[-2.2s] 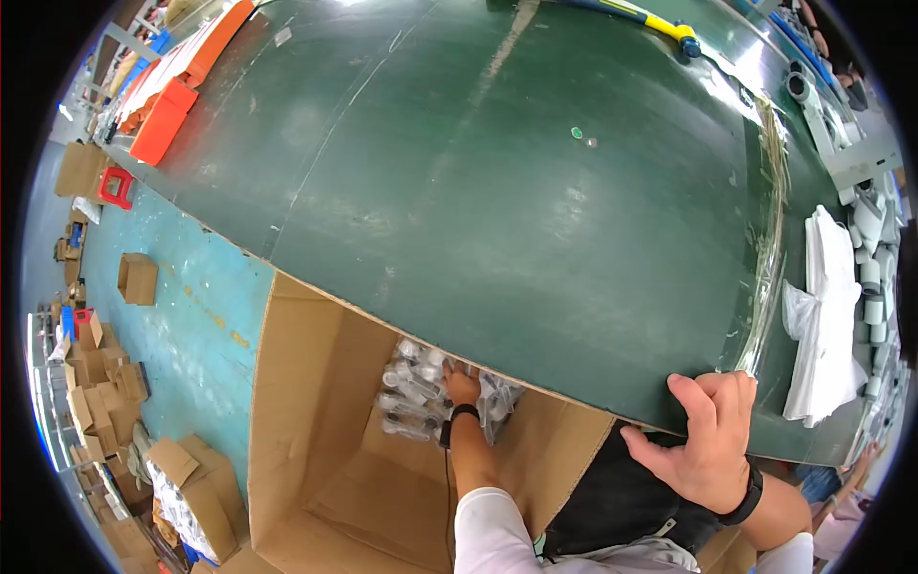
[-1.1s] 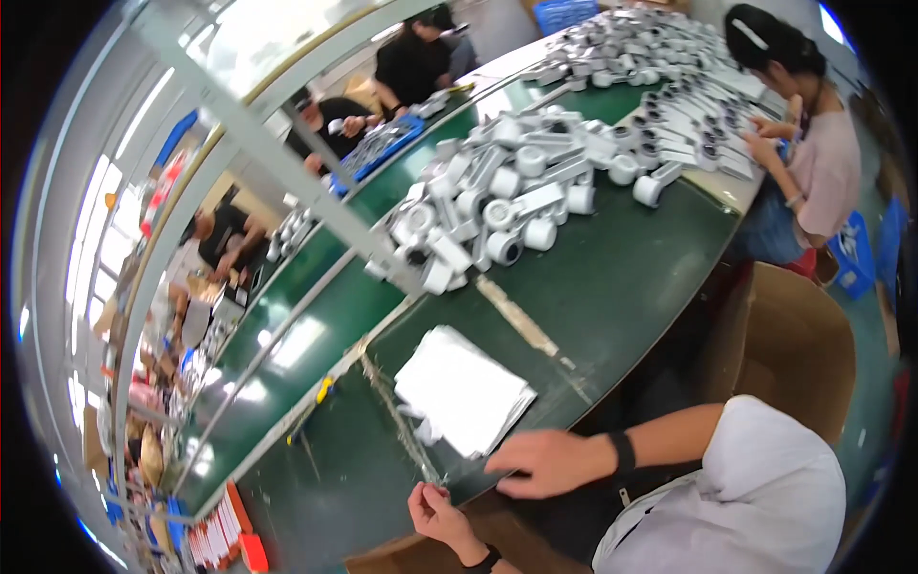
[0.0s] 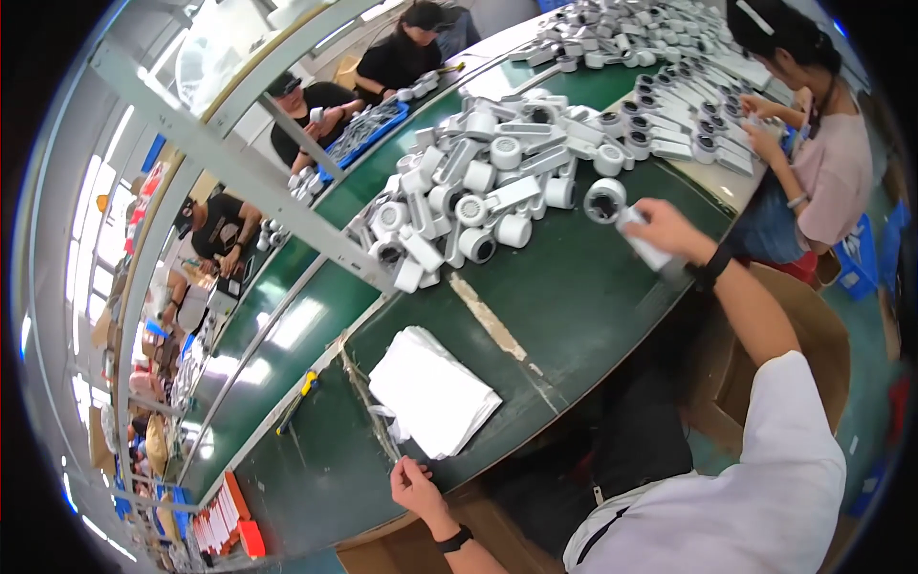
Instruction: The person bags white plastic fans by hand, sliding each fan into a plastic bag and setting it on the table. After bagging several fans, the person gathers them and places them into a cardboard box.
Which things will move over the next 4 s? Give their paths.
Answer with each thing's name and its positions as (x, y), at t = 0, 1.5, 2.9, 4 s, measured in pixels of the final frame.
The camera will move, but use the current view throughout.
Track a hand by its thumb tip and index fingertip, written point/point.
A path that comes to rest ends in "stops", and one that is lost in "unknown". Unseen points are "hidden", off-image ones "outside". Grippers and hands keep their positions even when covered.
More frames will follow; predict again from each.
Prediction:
white handheld fan: (624, 221) (469, 388) (490, 437) (433, 441)
clear plastic bag: hidden (437, 414) (468, 416) (423, 427)
left hand: (406, 459)/(408, 455) (450, 415)/(454, 411) (464, 412)/(464, 409) (451, 447)/(448, 424)
right hand: (628, 224)/(630, 220) (466, 417)/(474, 380) (519, 432)/(497, 397) (486, 403)/(478, 398)

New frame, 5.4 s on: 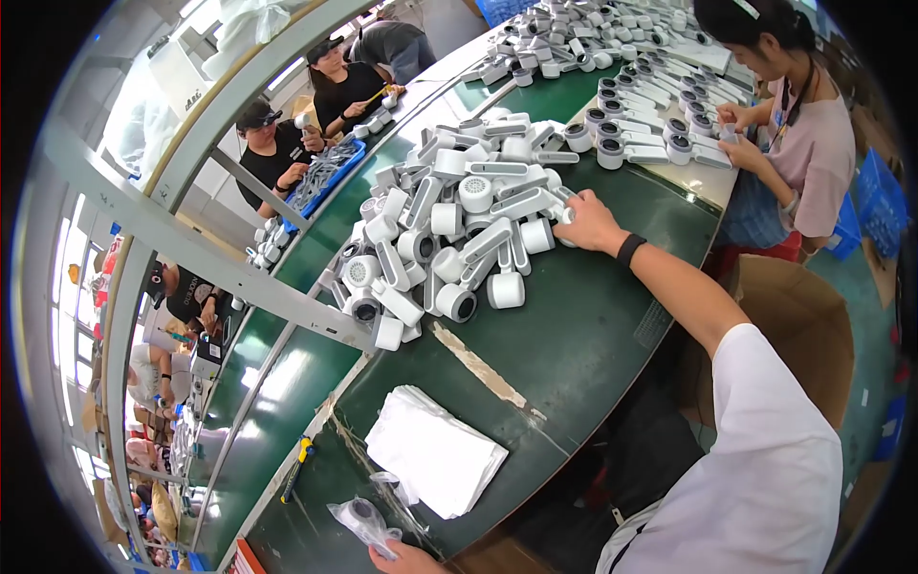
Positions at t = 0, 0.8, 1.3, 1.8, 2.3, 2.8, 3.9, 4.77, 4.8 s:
white handheld fan: hidden (586, 266) (586, 266) (586, 266) (604, 312) (603, 341) (526, 520) (494, 493) (493, 490)
white handheld fan: hidden hidden hidden (559, 270) (588, 283) stops
clear plastic bag: hidden hidden hidden hidden hidden (437, 455) (451, 470) (465, 487) (464, 486)
left hand: (386, 542)/(370, 547) (385, 541)/(369, 545) (389, 542)/(373, 548) (386, 540)/(370, 545) (395, 531)/(376, 532) (462, 460)/(454, 459) (459, 464)/(460, 458) (461, 485)/(460, 481) (462, 487)/(460, 484)
right hand: (559, 229)/(569, 206) (577, 178)/(587, 179) (554, 192)/(564, 181) (555, 239)/(573, 222) (622, 342)/(630, 316) (625, 367)/(617, 352) (555, 518)/(526, 485) (528, 493)/(495, 451) (527, 494)/(495, 451)

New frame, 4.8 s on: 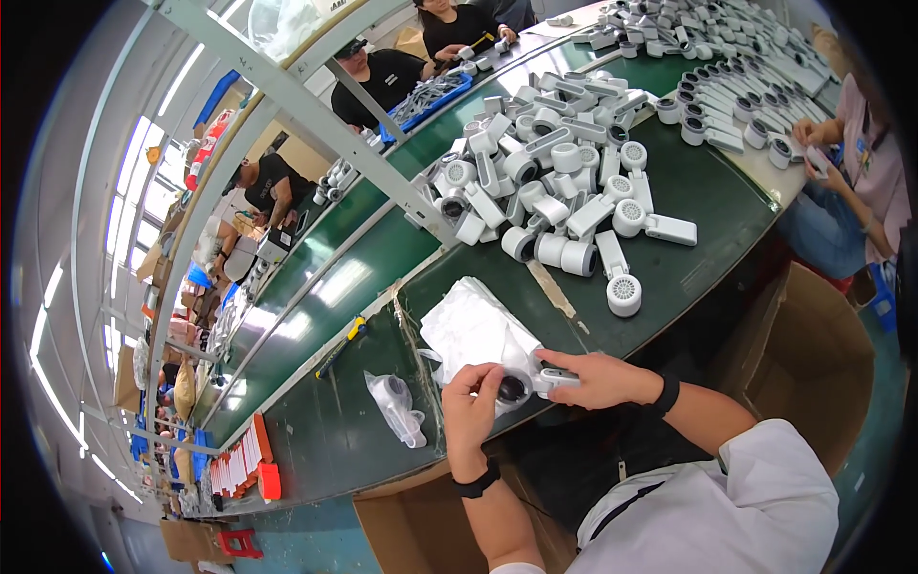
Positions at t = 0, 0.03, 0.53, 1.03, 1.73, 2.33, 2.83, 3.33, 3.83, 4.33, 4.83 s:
white handheld fan: (528, 382) (527, 380) (519, 345) (496, 369) (347, 454) (374, 426) stops
white handheld fan: (620, 278) (620, 278) (620, 278) (620, 278) (620, 278) (608, 298) (568, 347) (545, 317) (567, 316) (537, 383) (524, 383)
clear plastic bag: (505, 366) (504, 364) (521, 351) (496, 369) (348, 452) (372, 425) stops
clear plastic bag: hidden hidden hidden hidden hidden hidden (498, 353) (502, 355) (511, 355) (513, 359) (508, 372)
left hand: (500, 368)/(499, 367) (501, 371)/(499, 369) (554, 395)/(553, 392) (522, 399)/(515, 373) (370, 462)/(363, 461) (522, 406)/(511, 387) (520, 365)/(514, 368) (498, 360)/(499, 356) (493, 352)/(493, 350) (495, 358)/(495, 352) (483, 356)/(483, 353)
right hand: (556, 396)/(538, 349) (554, 396)/(537, 351) (539, 362)/(537, 329) (531, 369)/(526, 352) (638, 264)/(618, 255) (626, 295)/(608, 284) (555, 377)/(560, 351) (531, 349)/(540, 323) (573, 351)/(576, 321) (553, 392)/(524, 340) (537, 388)/(502, 353)

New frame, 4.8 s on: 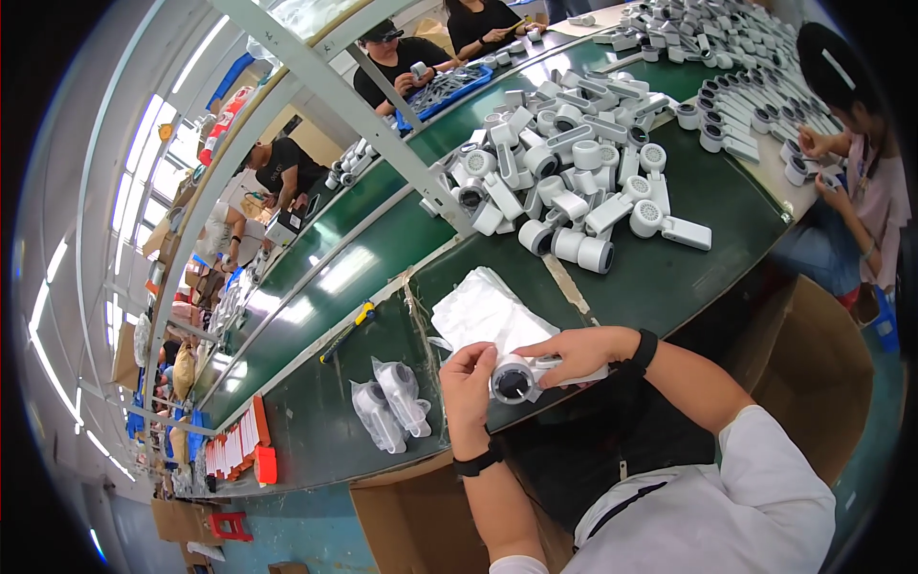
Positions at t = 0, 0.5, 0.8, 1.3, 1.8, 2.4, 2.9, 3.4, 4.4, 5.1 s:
white handheld fan: (534, 377) (548, 394) (540, 386) (541, 360) (545, 340) (444, 415) (344, 444) (358, 421) stops
white handheld fan: (667, 225) (667, 225) (667, 225) (667, 225) (667, 225) (667, 225) (660, 224) (657, 232) (578, 323) (563, 333)
clear plastic bag: (519, 364) (527, 358) (517, 354) (528, 365) (547, 348) (450, 411) (343, 442) (357, 419) stops
clear plastic bag: hidden hidden hidden hidden hidden hidden (541, 365) (541, 365) (529, 356) (524, 356)
left hand: (493, 349)/(493, 345) (498, 342)/(501, 340) (491, 355)/(494, 353) (513, 356)/(510, 351) (529, 388)/(521, 373) (459, 438)/(452, 410) (354, 445)/(341, 446) (455, 411)/(437, 404) (523, 364)/(519, 360) (514, 356)/(509, 350)
right hand: (546, 382)/(512, 346) (567, 402)/(535, 337) (555, 396)/(521, 369) (553, 372)/(547, 327) (545, 351)/(538, 319) (524, 404)/(522, 399) (668, 248)/(672, 219) (676, 265)/(673, 239) (576, 368)/(578, 341) (572, 367)/(567, 340)

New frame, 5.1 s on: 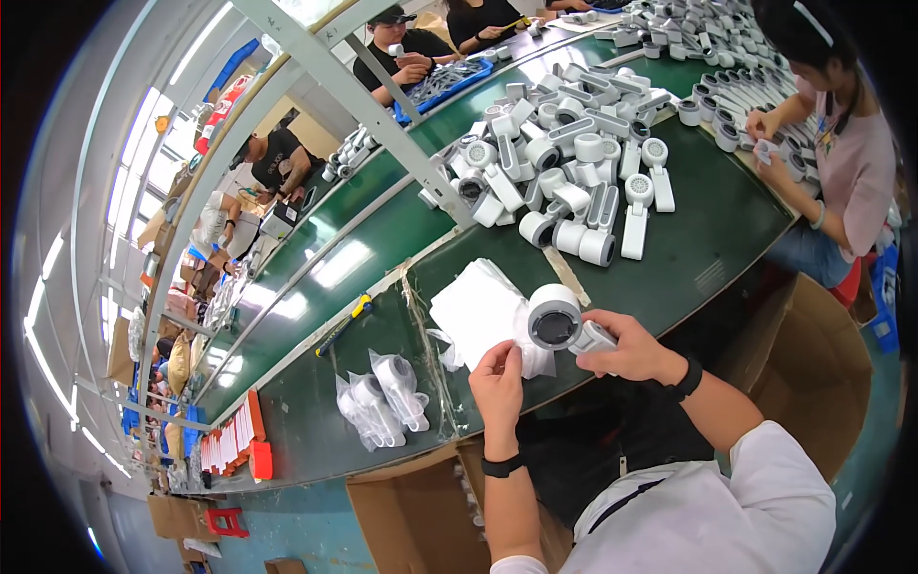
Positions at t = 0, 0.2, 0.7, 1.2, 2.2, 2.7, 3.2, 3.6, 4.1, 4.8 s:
white handheld fan: (568, 324) (557, 303) (562, 283) (558, 272) (550, 373) (553, 365) (543, 335) (537, 311) (486, 357) (342, 447)
clear plastic bag: (528, 347) (534, 339) (510, 337) (527, 327) (530, 330) (538, 339) (545, 347) (539, 319) (494, 354) (340, 446)
left hand: (516, 348)/(512, 342) (521, 341)/(520, 336) (497, 342)/(495, 338) (505, 328)/(504, 324) (508, 328)/(506, 321) (508, 332)/(512, 326) (525, 338)/(522, 330) (554, 365)/(545, 350) (501, 379)/(502, 350) (352, 451)/(347, 455)
right hand: (577, 359)/(572, 331) (558, 353)/(558, 329) (557, 325)/(564, 300) (565, 312)/(564, 287) (590, 376)/(556, 337) (585, 367)/(556, 306) (561, 354)/(547, 324) (550, 325)/(549, 287) (554, 338)/(545, 327) (624, 230)/(646, 201)

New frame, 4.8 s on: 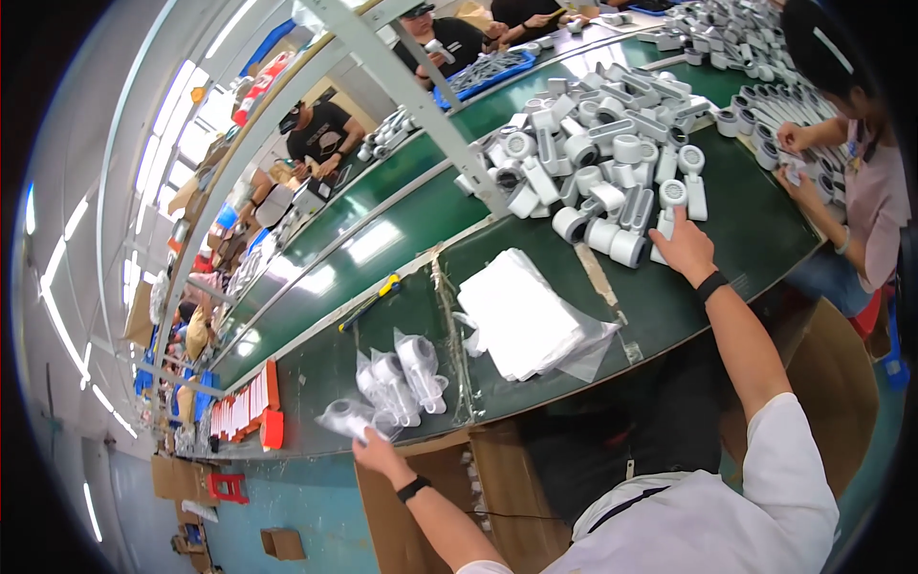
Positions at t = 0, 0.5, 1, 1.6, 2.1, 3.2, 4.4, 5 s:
white handheld fan: (356, 423) (365, 406) stops
white handheld fan: (668, 215) (691, 219) (642, 283) (604, 298) (606, 295) (588, 329) (344, 428) (350, 413)
clear plastic bag: (354, 422) (363, 403) stops
clear plastic bag: (585, 346) (585, 346) (586, 342) (558, 327) (561, 327) (575, 318) (348, 426) (350, 411)
left hand: (365, 428)/(359, 432) (383, 407)/(373, 409) (600, 367)/(592, 361) (568, 343)/(564, 333) (540, 334)/(540, 326) (596, 350)/(596, 341) (366, 444)/(358, 441) (380, 404)/(359, 412)
right hand: (654, 234)/(677, 207) (694, 243)/(695, 224) (648, 316)/(640, 302) (585, 340)/(592, 314) (588, 329)/(595, 317) (591, 347)/(587, 314) (583, 382)/(580, 378) (596, 349)/(598, 348)

